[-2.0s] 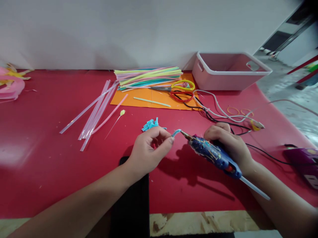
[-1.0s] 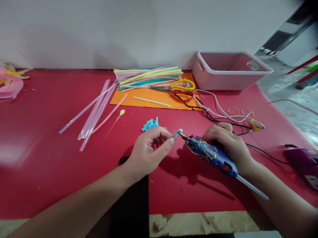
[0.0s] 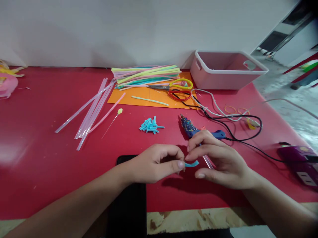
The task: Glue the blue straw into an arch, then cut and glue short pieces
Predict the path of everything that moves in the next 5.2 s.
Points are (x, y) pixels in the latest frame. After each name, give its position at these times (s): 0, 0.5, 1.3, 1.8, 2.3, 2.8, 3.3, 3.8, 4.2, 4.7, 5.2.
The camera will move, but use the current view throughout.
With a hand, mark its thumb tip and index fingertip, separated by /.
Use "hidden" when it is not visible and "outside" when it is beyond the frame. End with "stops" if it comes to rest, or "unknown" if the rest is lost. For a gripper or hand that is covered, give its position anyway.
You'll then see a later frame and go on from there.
short blue straw piece: (192, 165) (193, 164) (192, 165) (196, 168) (173, 129) (160, 118) (168, 125) (172, 126) (172, 128) (173, 129) (173, 131)
blue hot glue gun: (196, 132) (196, 132) (196, 132) (196, 132) (196, 132) (193, 136) (211, 148) (206, 151) (209, 153) (211, 153) (212, 150)
left hand: (188, 165)/(181, 171) (191, 170)/(189, 164) (189, 165)/(191, 168) (188, 166)/(192, 170) (171, 133)/(170, 136) (164, 122)/(161, 131) (169, 129)/(166, 133) (172, 131)/(169, 134) (171, 132)/(170, 136) (170, 133)/(170, 137) (170, 133)/(170, 139)
right hand: (193, 174)/(187, 161) (192, 165)/(192, 164) (192, 167)/(196, 168) (201, 158)/(199, 168) (212, 133)/(205, 126) (206, 142)/(197, 129) (202, 150)/(201, 141) (198, 155)/(196, 145) (200, 155)/(197, 146) (203, 154)/(200, 146) (203, 151)/(201, 143)

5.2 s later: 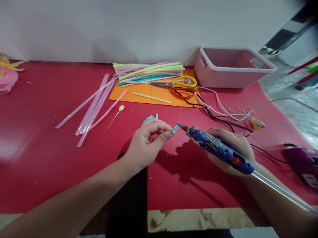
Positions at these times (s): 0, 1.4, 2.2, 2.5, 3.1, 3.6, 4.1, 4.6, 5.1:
blue hot glue gun: (220, 149) (222, 153) (221, 156) (223, 157) (224, 152) (229, 158) (223, 156) (220, 146) (202, 131)
right hand: (205, 150)/(204, 142) (206, 154)/(205, 146) (206, 154)/(204, 147) (207, 154)/(205, 146) (208, 153)/(206, 143) (211, 153)/(209, 148) (207, 154)/(205, 146) (206, 149)/(205, 139) (205, 142)/(201, 129)

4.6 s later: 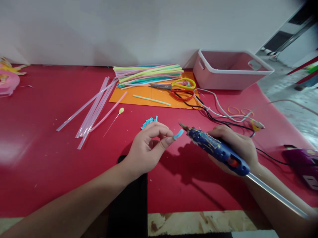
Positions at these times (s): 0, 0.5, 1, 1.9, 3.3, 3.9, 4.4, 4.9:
short blue straw piece: (178, 134) (177, 132) (175, 132) (174, 132) (172, 129) stops
blue hot glue gun: (219, 149) (202, 134) (205, 156) (206, 154) (206, 154) (205, 152) (207, 158) (206, 155)
left hand: (175, 137)/(172, 142) (172, 136)/(170, 141) (173, 135)/(170, 140) (172, 134)/(171, 139) (171, 132)/(168, 139) stops
right hand: (205, 151)/(205, 141) (205, 144)/(201, 131) (201, 161)/(200, 145) (205, 162)/(201, 145) (204, 160)/(201, 145) (204, 158)/(201, 143) (211, 171)/(201, 147) (210, 168)/(201, 146)

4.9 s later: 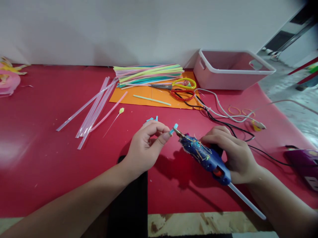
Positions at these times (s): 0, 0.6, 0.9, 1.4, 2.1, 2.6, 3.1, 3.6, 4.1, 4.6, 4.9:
blue hot glue gun: (207, 156) (207, 154) (203, 146) (204, 155) (202, 151) (201, 156) (203, 153) (202, 148) (202, 156) (204, 154) (202, 144)
right hand: (210, 169)/(202, 146) (207, 164)/(202, 145) (203, 153)/(202, 140) (203, 162)/(200, 146) (200, 157)/(199, 143) (201, 164)/(198, 147) (202, 160)/(199, 144) (201, 155)/(200, 141) (201, 166)/(198, 147) (201, 160)/(199, 145) (202, 151)/(199, 140)

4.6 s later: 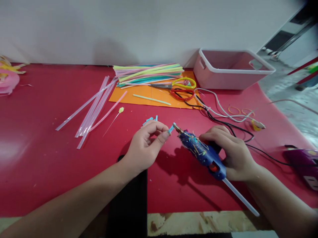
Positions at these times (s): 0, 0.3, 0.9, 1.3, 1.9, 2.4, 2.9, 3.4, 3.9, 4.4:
short blue straw piece: (171, 128) (173, 127) (171, 127) (172, 127) (172, 127) (174, 128) (193, 158) (197, 167) (198, 176) (200, 179)
blue hot glue gun: (204, 153) (202, 144) (204, 153) (209, 154) (205, 155) (195, 142) (192, 140) stops
left hand: (169, 132)/(167, 137) (169, 132)/(167, 137) (170, 132)/(167, 136) (169, 131)/(167, 136) (169, 131)/(168, 136) (169, 132)/(168, 136) (175, 153)/(186, 158) (180, 159)/(189, 166) (183, 164)/(191, 172) (180, 163)/(191, 174)
right hand: (201, 160)/(199, 144) (202, 150)/(199, 140) (202, 162)/(198, 145) (207, 164)/(203, 145) (205, 165)/(198, 146) (201, 149)/(194, 137) (198, 163)/(195, 146) (194, 168)/(196, 168) (200, 182)/(203, 180) (205, 186)/(206, 181)

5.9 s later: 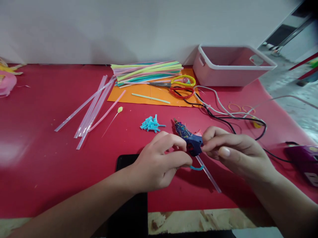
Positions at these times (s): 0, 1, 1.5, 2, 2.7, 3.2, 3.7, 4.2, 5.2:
short blue straw piece: (197, 169) (197, 172) (200, 175) (201, 177) (180, 135) (168, 123) (172, 127) stops
blue hot glue gun: (191, 139) (191, 139) (191, 139) (191, 139) (191, 139) (193, 141) (203, 157) (202, 158) (212, 159)
left hand: (178, 158)/(190, 165) (179, 162)/(189, 172) (180, 163)/(193, 176) (181, 165)/(194, 177) (174, 138)/(174, 143) (168, 127)/(165, 132) (169, 130)/(168, 135) (175, 131)/(170, 138) (165, 131)/(167, 134)
right hand: (214, 154)/(201, 153) (200, 175)/(202, 174) (205, 175)/(205, 177) (206, 174)/(204, 179) (213, 127)/(225, 138) (209, 146)/(196, 136) (200, 149)/(198, 147) (199, 151)/(192, 149) (208, 153)/(203, 150)

